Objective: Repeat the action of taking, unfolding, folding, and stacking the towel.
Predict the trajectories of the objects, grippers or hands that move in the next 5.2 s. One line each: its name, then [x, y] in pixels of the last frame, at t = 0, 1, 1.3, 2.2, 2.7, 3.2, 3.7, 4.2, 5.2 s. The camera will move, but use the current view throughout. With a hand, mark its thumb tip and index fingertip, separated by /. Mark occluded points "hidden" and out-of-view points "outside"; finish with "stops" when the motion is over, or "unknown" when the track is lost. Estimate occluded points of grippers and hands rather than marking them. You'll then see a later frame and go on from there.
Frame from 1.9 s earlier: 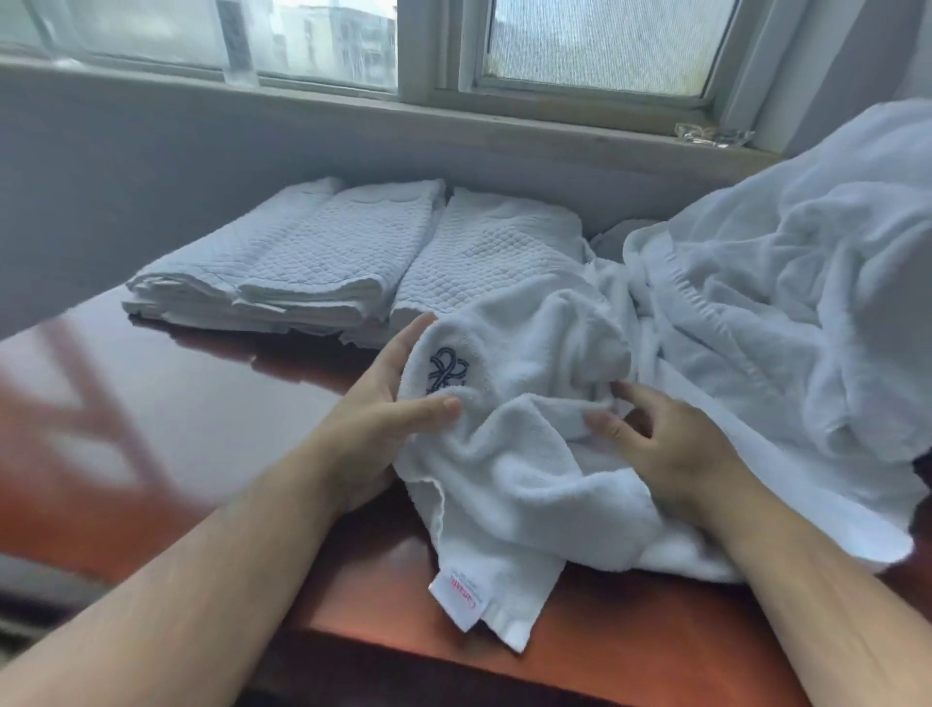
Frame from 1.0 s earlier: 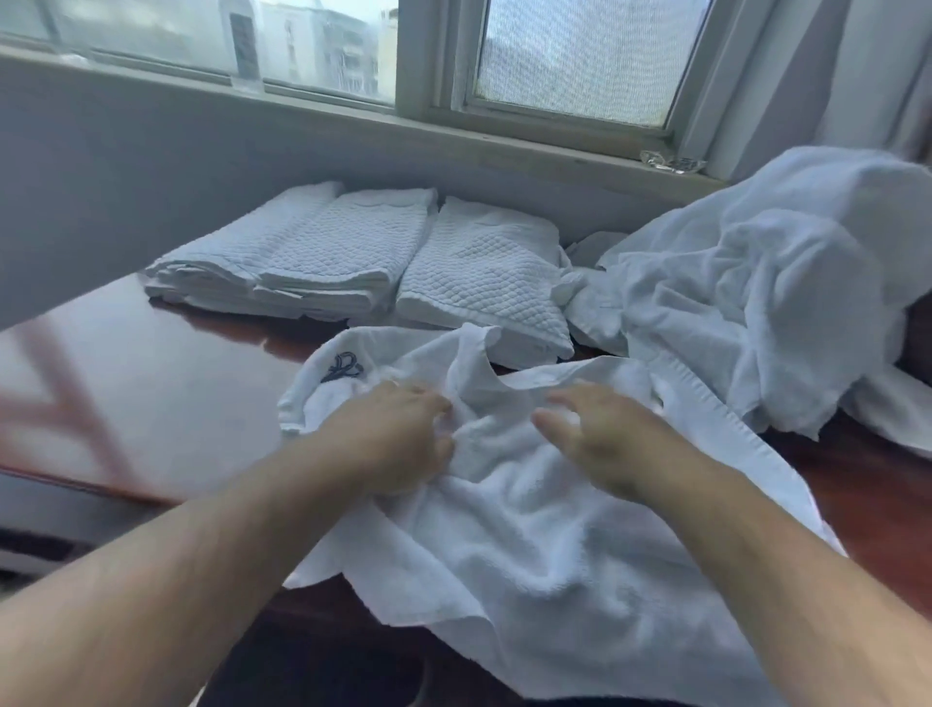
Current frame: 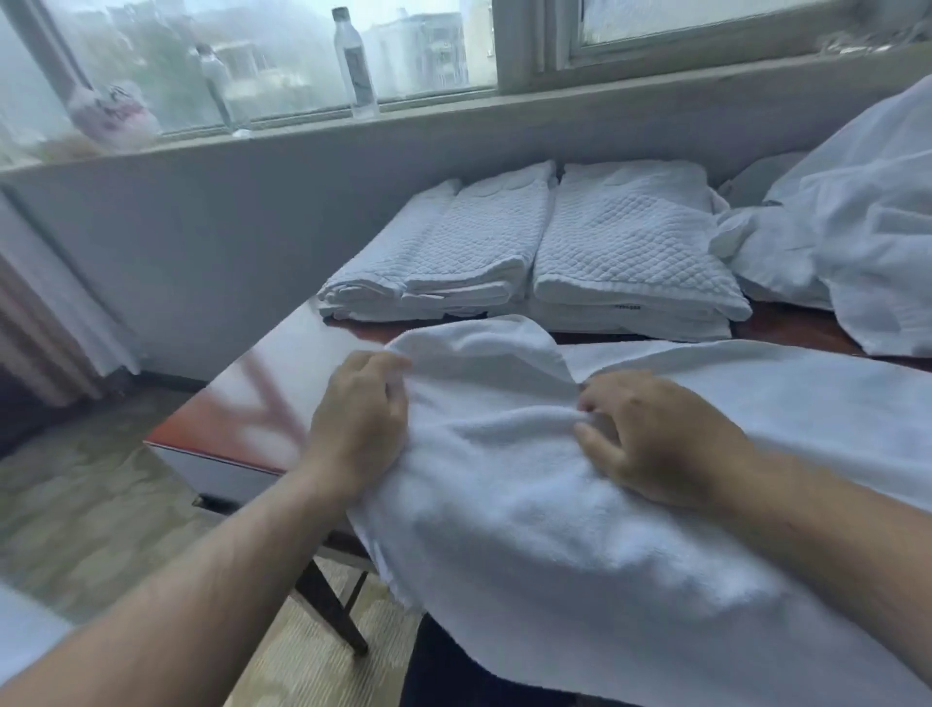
white towel with embroidered flower logo: [641, 525] [594, 485] [634, 481] [626, 490] [616, 474] [601, 454] [589, 466] [607, 450] [538, 470]
left hand: [393, 380]/[406, 362] [361, 385]/[382, 326] [570, 395]/[606, 391] [563, 380]/[540, 350] [586, 360]/[577, 335] [450, 329]/[456, 309] [424, 329]/[395, 309] [401, 294]/[398, 292] [368, 277]/[334, 279]
right hand: [577, 419]/[593, 422] [552, 398]/[561, 355] [666, 372]/[676, 393] [668, 382]/[678, 348] [674, 335]/[677, 344] [577, 368]/[577, 374] [575, 382]/[567, 374] [570, 374]/[566, 371] [424, 399]/[425, 384]

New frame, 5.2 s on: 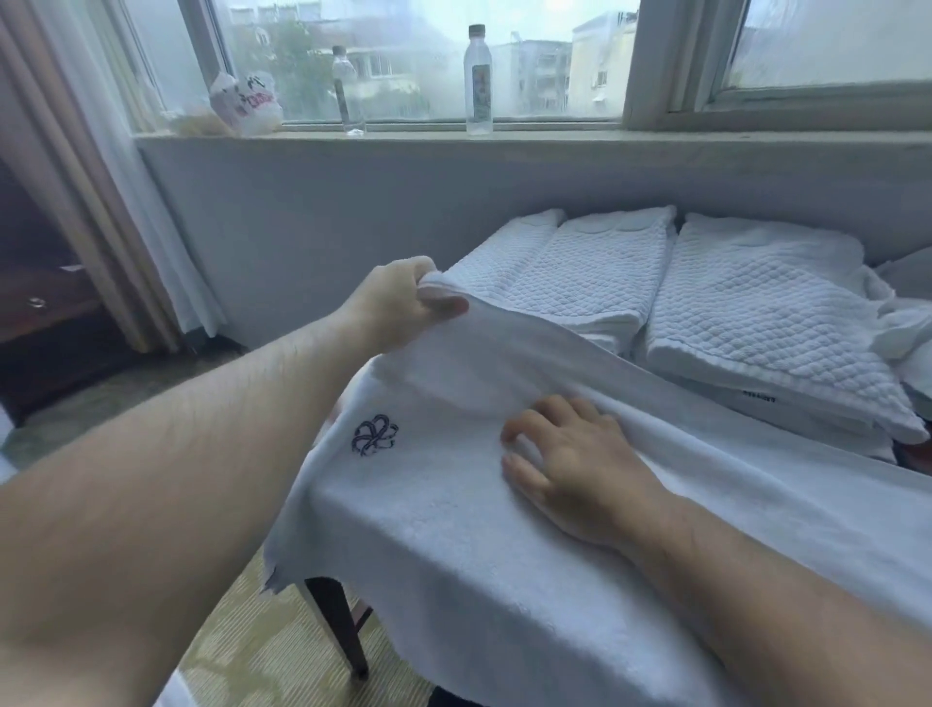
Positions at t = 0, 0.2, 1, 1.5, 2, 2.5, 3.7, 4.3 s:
white towel with embroidered flower logo: [619, 568] [615, 569] [610, 565] [595, 577] [640, 589] [592, 539] [640, 572] [636, 576]
left hand: [465, 305]/[430, 301] [426, 330]/[441, 300] [375, 349]/[383, 327] [323, 334]/[359, 334] [531, 394]/[549, 374] [895, 503]/[835, 439] outside outside
right hand: [503, 454]/[503, 435] [506, 448]/[499, 420] [556, 416]/[569, 354] [510, 449]/[517, 451] [669, 555]/[666, 553] outside outside outside

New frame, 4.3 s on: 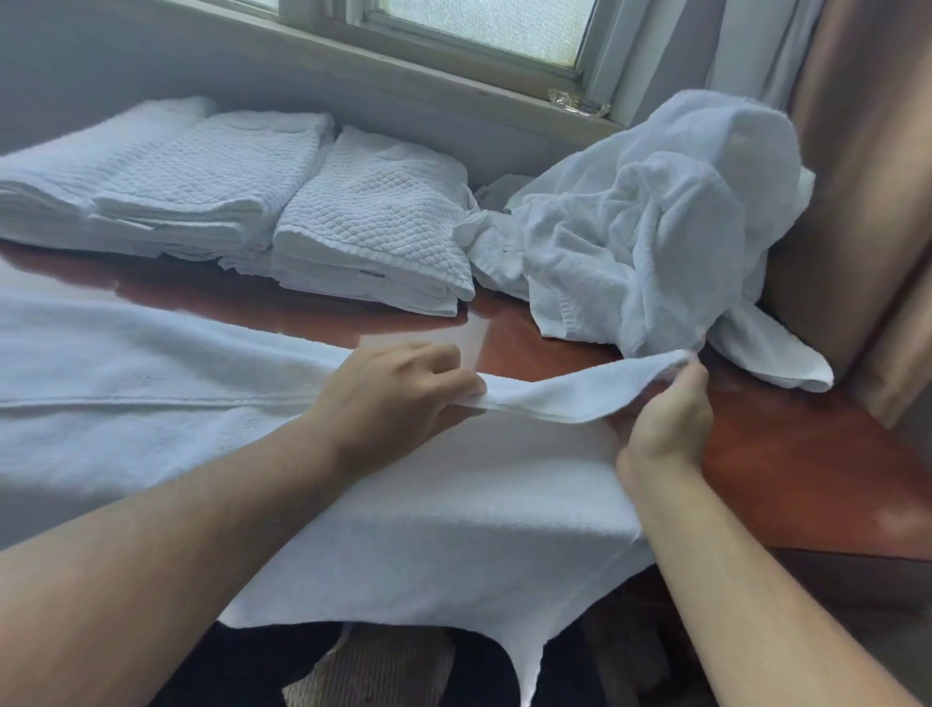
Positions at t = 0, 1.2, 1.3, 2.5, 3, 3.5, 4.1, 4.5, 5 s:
white towel with embroidered flower logo: [240, 423] [201, 435] [207, 428] [229, 419] [218, 414] [203, 423] [204, 430] [300, 493] [311, 480]
left hand: [478, 397]/[463, 392] [399, 425]/[392, 407] [409, 406]/[396, 391] [429, 413]/[395, 399] [373, 380]/[383, 352] [400, 373]/[381, 381] [400, 399]/[396, 392] [345, 414]/[366, 345] outside
right hand: [674, 355]/[645, 361] [610, 421]/[601, 408] [604, 400]/[598, 391] [641, 383]/[654, 359] [653, 397]/[676, 345] [530, 399]/[526, 387] [545, 392]/[533, 406] [449, 380]/[453, 397] [202, 392]/[205, 361]

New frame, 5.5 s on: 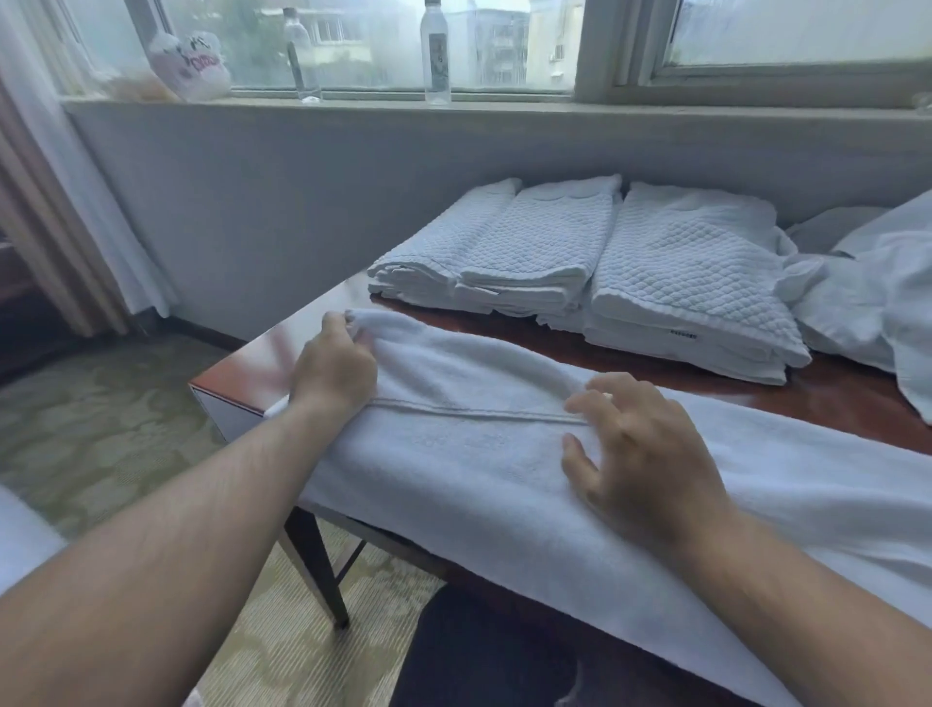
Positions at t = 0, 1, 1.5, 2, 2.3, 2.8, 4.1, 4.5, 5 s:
white towel with embroidered flower logo: [612, 539] [608, 521] [572, 503] [650, 529] [655, 541] [607, 490] [630, 486] [627, 489] [649, 484]
left hand: [357, 333]/[350, 323] [345, 326]/[336, 305] [436, 372]/[420, 339] [656, 486]/[650, 446] [727, 463]/[694, 458] outside [931, 539]/outside outside outside
right hand: [574, 451]/[580, 421] [581, 455]/[584, 388] [571, 454]/[570, 384] [754, 518]/[752, 468] [884, 559]/[873, 486] outside outside outside outside

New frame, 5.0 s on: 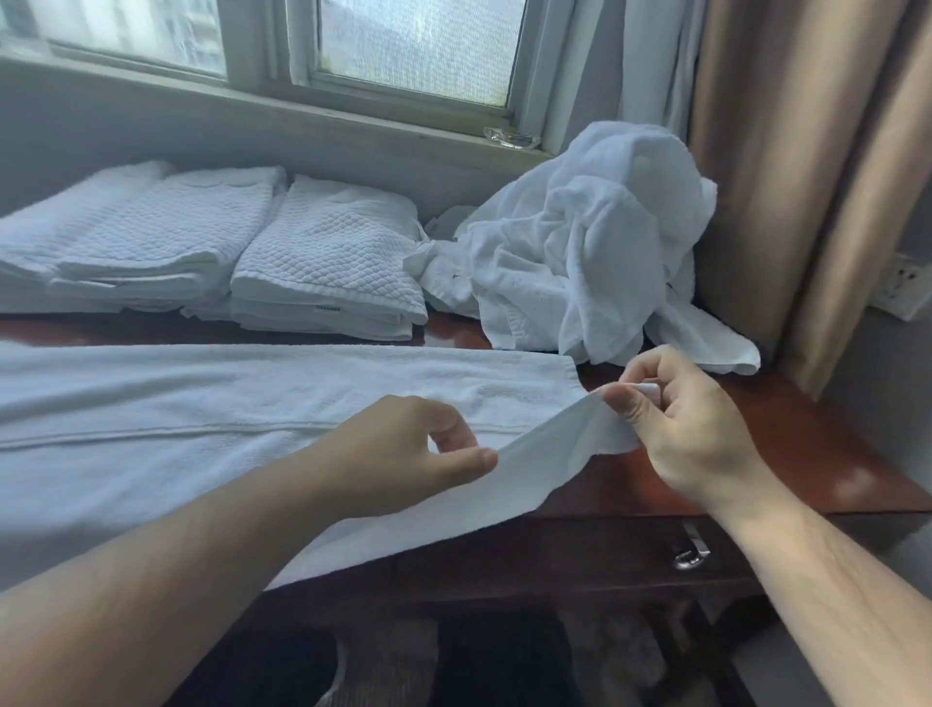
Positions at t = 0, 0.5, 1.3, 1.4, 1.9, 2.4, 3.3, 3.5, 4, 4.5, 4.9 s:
white towel with embroidered flower logo: [226, 437] [238, 369] [249, 405] [241, 399] [198, 393] [140, 390] [137, 413] [158, 420] [184, 427] [207, 435] [236, 411]
left hand: [497, 449]/[468, 463] [434, 333]/[425, 350] [303, 322]/[304, 319] [192, 310]/[206, 323] outside outside outside outside outside outside outside
right hand: [607, 381]/[623, 388] [561, 330]/[579, 338] [403, 362]/[418, 358] [308, 376]/[324, 369] outside outside outside/[27, 335] outside/[45, 366] [36, 329]/[69, 348] [80, 377]/[92, 382] [108, 401]/[109, 363]

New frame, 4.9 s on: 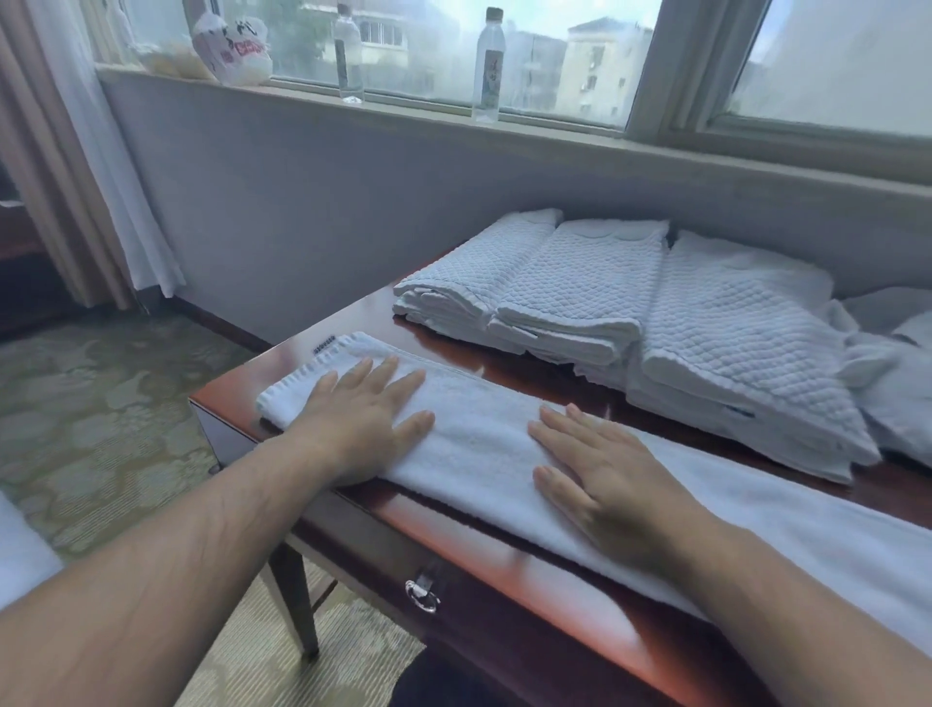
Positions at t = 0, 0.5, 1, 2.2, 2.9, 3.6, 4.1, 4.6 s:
white towel with embroidered flower logo: [612, 488] [612, 488] [612, 488] [600, 499] [549, 445] [495, 436] [454, 456] [455, 449]
left hand: [429, 408]/[418, 365] [707, 504]/[672, 439] [895, 581]/[840, 489] [871, 595]/[832, 511] [554, 405]/[556, 422] [332, 321]/[330, 329] [373, 339]/[402, 330] [413, 386]/[415, 351]
right hand: [537, 464]/[527, 415] [895, 551]/[899, 506] outside outside [592, 505]/[588, 496] [383, 397]/[381, 411] [426, 392]/[423, 406] [479, 440]/[464, 430]

